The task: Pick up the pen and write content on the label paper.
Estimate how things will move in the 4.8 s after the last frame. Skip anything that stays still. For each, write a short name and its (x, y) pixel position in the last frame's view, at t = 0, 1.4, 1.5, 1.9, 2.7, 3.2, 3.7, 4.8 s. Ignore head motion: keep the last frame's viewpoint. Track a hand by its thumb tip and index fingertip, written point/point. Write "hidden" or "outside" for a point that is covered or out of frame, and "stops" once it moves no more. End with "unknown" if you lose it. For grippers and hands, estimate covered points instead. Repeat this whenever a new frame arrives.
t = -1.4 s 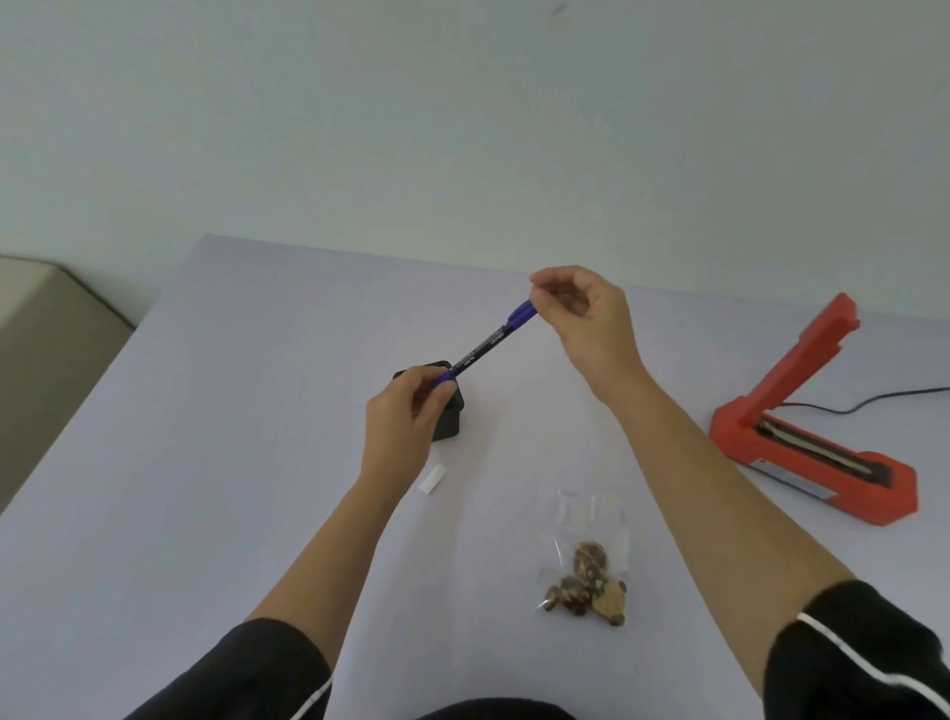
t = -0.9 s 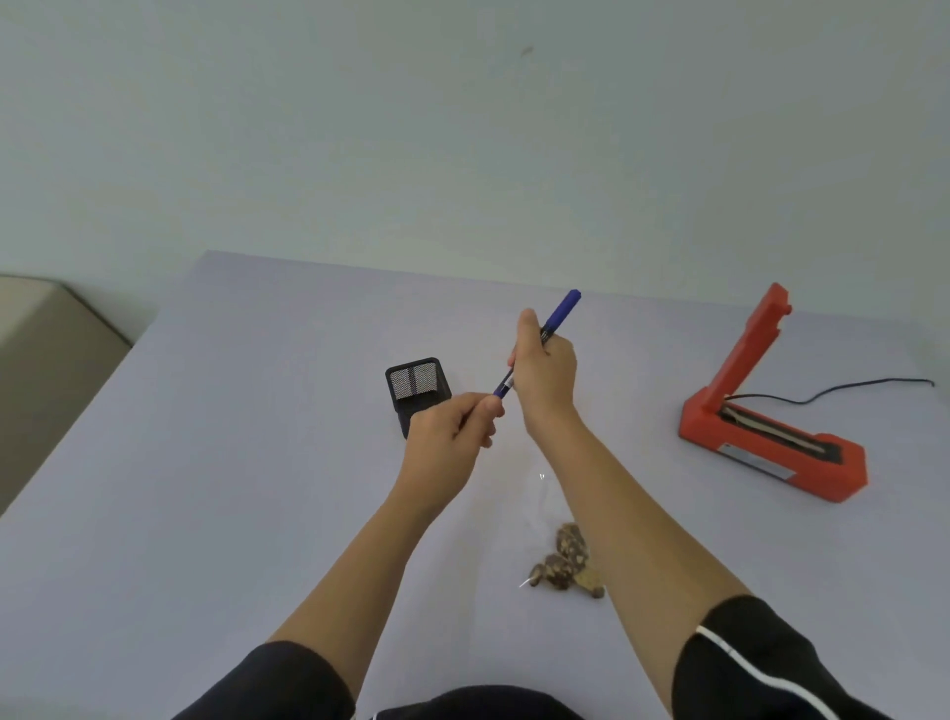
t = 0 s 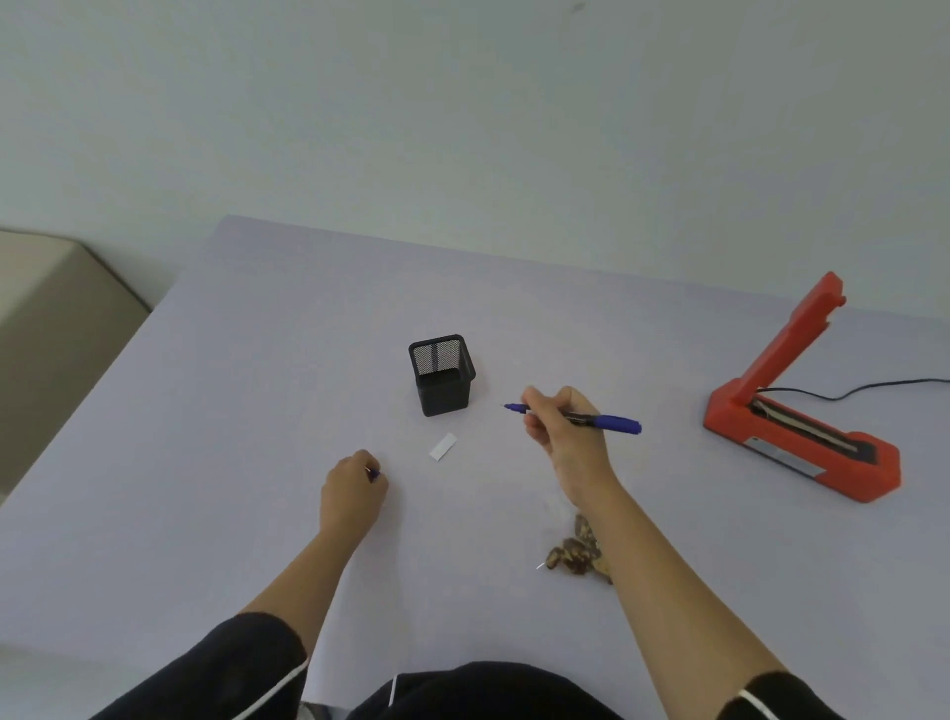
blue marker pen: (576, 419) (529, 433) (521, 436) (504, 449) (504, 443) (500, 454) (496, 462) (495, 463)
small white sticker label: (442, 447) (460, 456) (459, 456) stops
left hand: (375, 477)/(376, 477) (444, 464)/(442, 445) (446, 465)/(443, 447) (451, 469)/(448, 460) (441, 457)/(439, 454) (445, 465)/(444, 454) stops
right hand: (528, 387)/(544, 410) (488, 418)/(493, 435) (482, 420)/(482, 440) (470, 432)/(472, 452) (471, 427)/(479, 451) (471, 430)/(476, 454) (465, 434)/(471, 460) (463, 436)/(469, 461)

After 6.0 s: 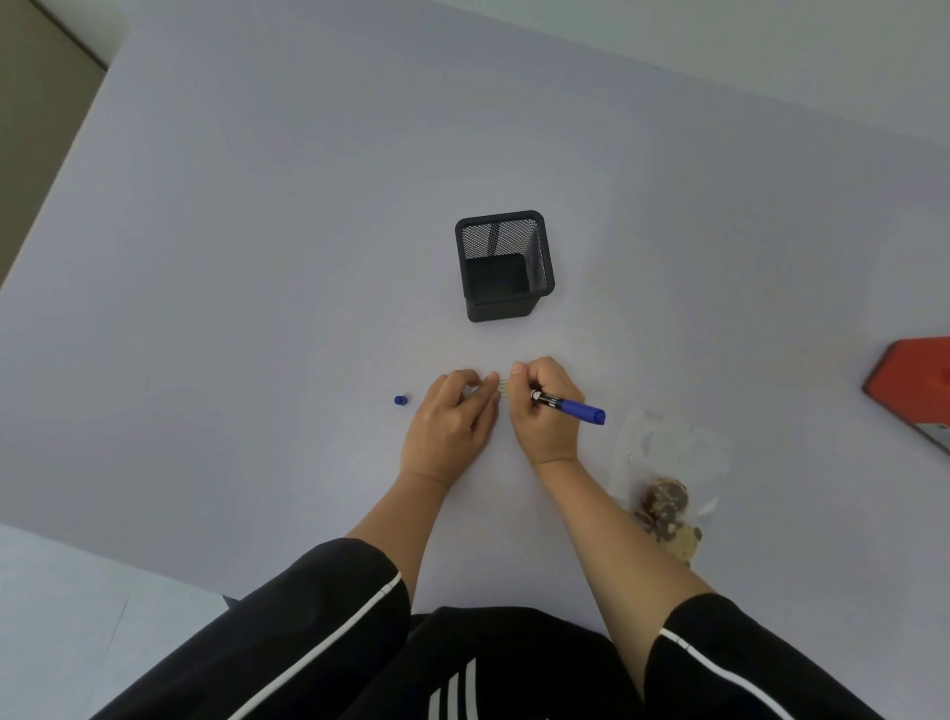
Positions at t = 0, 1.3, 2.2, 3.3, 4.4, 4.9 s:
blue marker pen: (557, 402) (558, 402) (558, 401) (556, 399) (627, 382) (634, 354)
left hand: (487, 390)/(488, 374) (488, 390)/(488, 372) (487, 390)/(487, 372) (486, 388)/(486, 373) (488, 392)/(487, 376) (449, 374)/(439, 341)
right hand: (522, 363)/(524, 393) (524, 363)/(526, 393) (523, 363)/(524, 393) (525, 361)/(525, 389) (574, 349)/(575, 385) (568, 328)/(579, 375)

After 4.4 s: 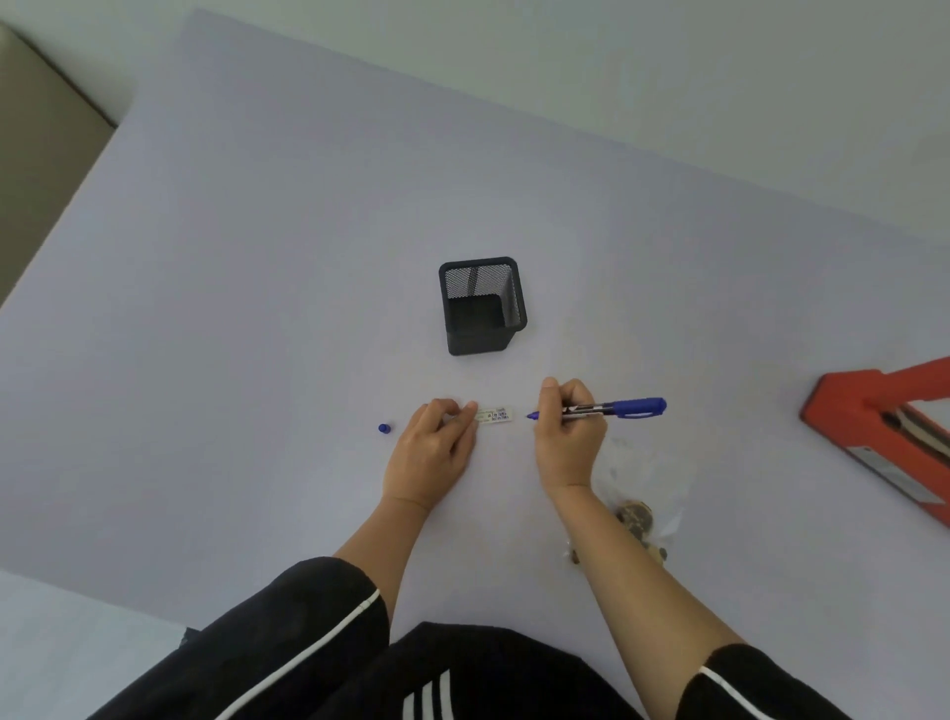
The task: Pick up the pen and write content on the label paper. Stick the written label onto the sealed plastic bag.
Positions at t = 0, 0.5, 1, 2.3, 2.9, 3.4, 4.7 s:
blue marker pen: (597, 410) (597, 378) (636, 375) (635, 341) (591, 268) (481, 298) (493, 297)
small blue pen cap: (384, 428) hidden hidden (538, 360) (509, 298) hidden hidden
small white sticker label: (494, 414) (494, 414) (494, 414) (494, 414) (494, 414) (494, 414) (515, 420)
left hand: (470, 421)/(469, 407) (435, 403)/(426, 372) (388, 427)/(398, 432) (523, 344)/(533, 363) (481, 285)/(498, 296) (446, 305)/(441, 276) (504, 420)/(499, 419)
right hand: (548, 380)/(550, 412) (543, 359)/(553, 401) (604, 358)/(591, 378) (615, 319)/(609, 338) (639, 228)/(629, 240) (477, 279)/(485, 272) (528, 419)/(530, 415)

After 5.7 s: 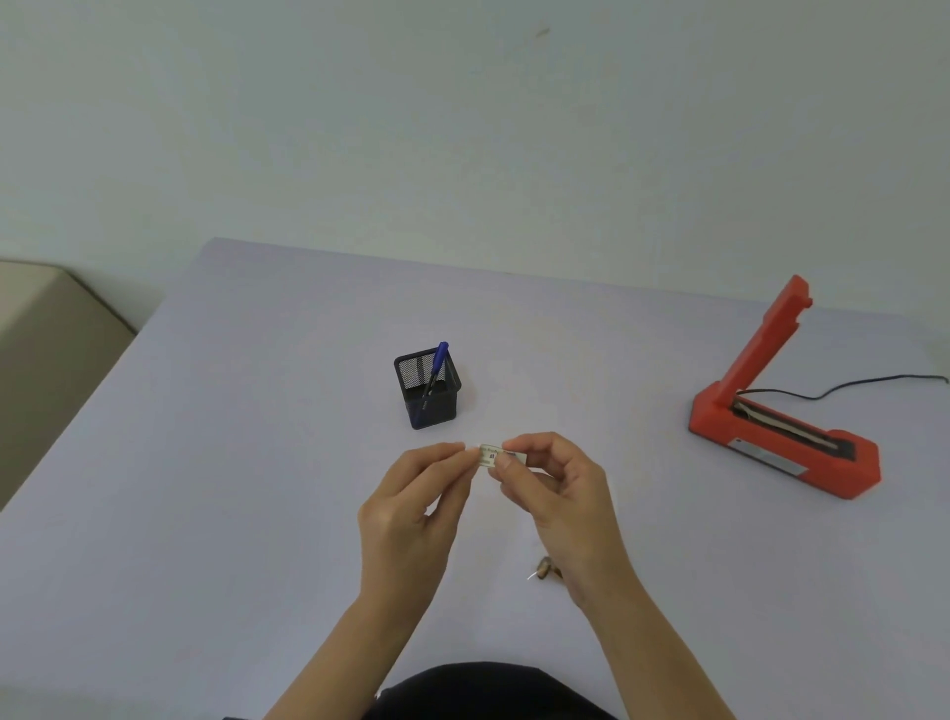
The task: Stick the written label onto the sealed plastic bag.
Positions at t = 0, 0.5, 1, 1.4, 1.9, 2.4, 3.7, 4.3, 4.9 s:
small white sticker label: (500, 457) (504, 455) (502, 455) (498, 460) (493, 473) (480, 465) (381, 457) (556, 493) (581, 499)
left hand: (468, 467)/(470, 454) (475, 463)/(475, 441) (467, 465)/(467, 443) (471, 468)/(473, 453) (464, 461)/(468, 458) (468, 472)/(465, 467) (357, 465)/(366, 463) (533, 487)/(535, 492) (563, 493)/(564, 498)
right hand: (497, 457)/(499, 450) (504, 457)/(507, 447) (499, 454)/(502, 445) (494, 459)/(497, 450) (510, 455)/(496, 436) (480, 469)/(471, 454) (445, 456)/(448, 451) (608, 510)/(620, 496) (598, 508)/(599, 499)

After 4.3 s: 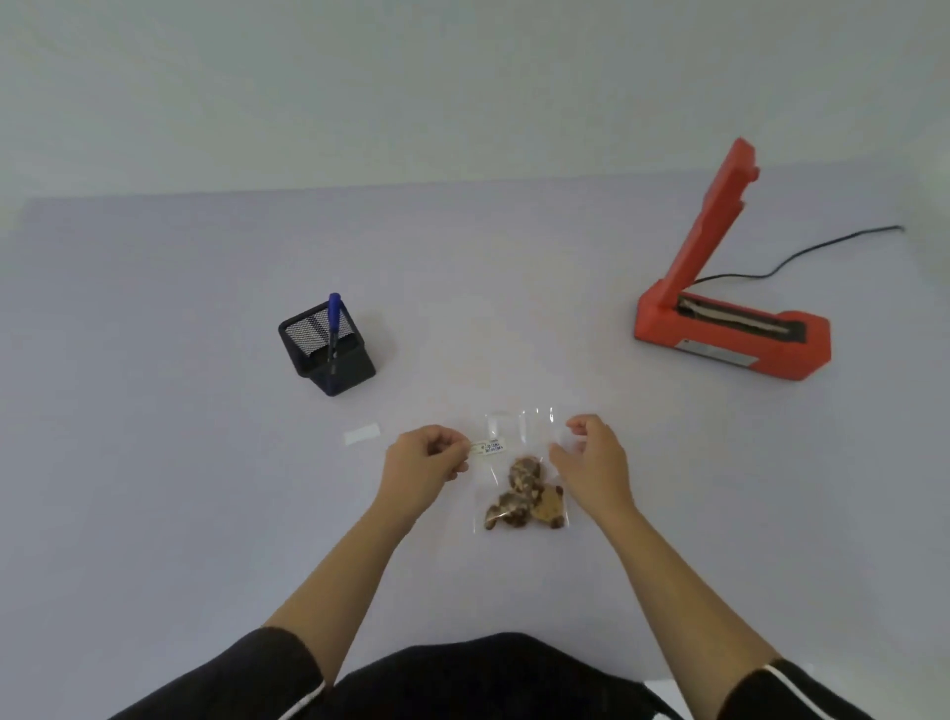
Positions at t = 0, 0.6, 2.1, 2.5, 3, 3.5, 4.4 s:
small white sticker label: (488, 447) (524, 439) stops
left hand: (463, 444)/(467, 448) (503, 437)/(505, 442) (505, 440)/(496, 433) (510, 435)/(493, 436) (483, 438)/(489, 435) (503, 440)/(487, 434) (496, 430)/(486, 433)
right hand: (553, 446)/(565, 427) (544, 444)/(544, 433) (536, 437)/(540, 431) (528, 431)/(541, 430) (540, 430)/(540, 430) (530, 432)/(539, 426) (532, 426)/(539, 426)

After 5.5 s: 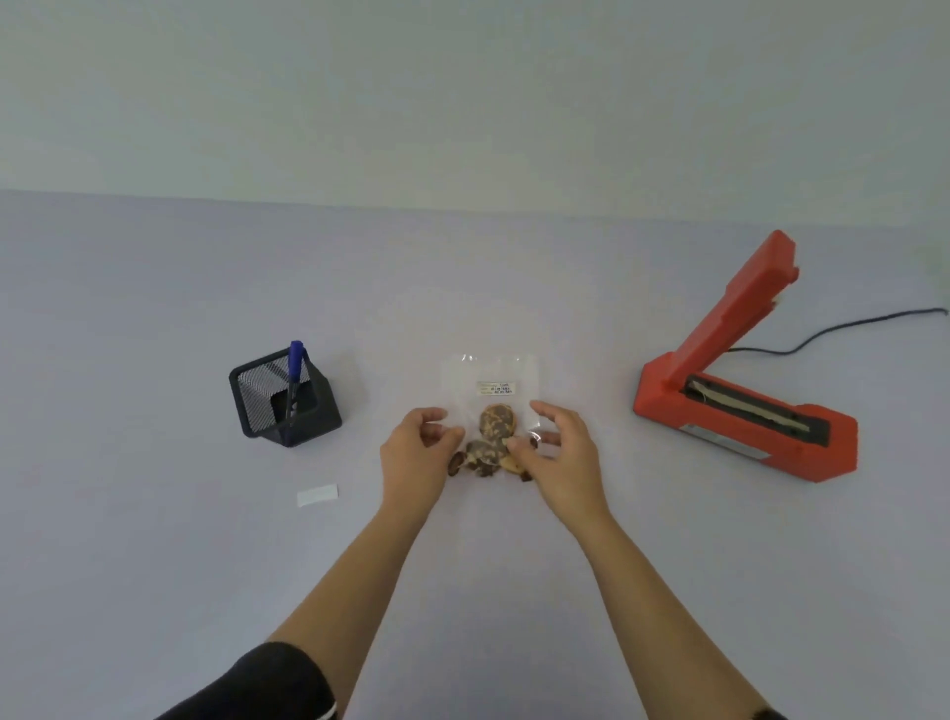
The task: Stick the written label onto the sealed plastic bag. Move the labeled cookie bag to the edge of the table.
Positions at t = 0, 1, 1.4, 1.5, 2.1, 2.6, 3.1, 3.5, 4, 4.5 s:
blue marker pen: (292, 386) (292, 386) (292, 386) (292, 386) (369, 255) (417, 176) (410, 188) (410, 188) (410, 188) hidden
small white sticker label: (496, 387) (492, 229) (491, 227) (491, 227) (491, 227) (491, 227) (491, 227) (491, 227) (491, 227) hidden
white label backing strip: (318, 494) hidden hidden hidden hidden hidden hidden (313, 489) (248, 557) outside
clear plastic bag of cookies: (493, 422) (489, 256) stops
black mesh pen holder: (285, 398) (285, 398) (285, 398) (285, 398) (364, 270) (412, 191) stops
left hand: (455, 416)/(443, 401) (446, 253)/(438, 234) (414, 270)/(400, 238) (379, 297)/(356, 257) (393, 286)/(342, 229) (435, 205)/(398, 163) (377, 355)/(363, 320) (315, 498)/(307, 476) (248, 555)/(259, 552) outside
right hand: (509, 431)/(528, 393) (502, 262)/(524, 238) (462, 333)/(478, 302) (440, 372)/(457, 334) (430, 389)/(449, 344) (434, 393)/(454, 350) (437, 393)/(457, 350) (433, 394)/(452, 349) (367, 456)/(386, 406) outside

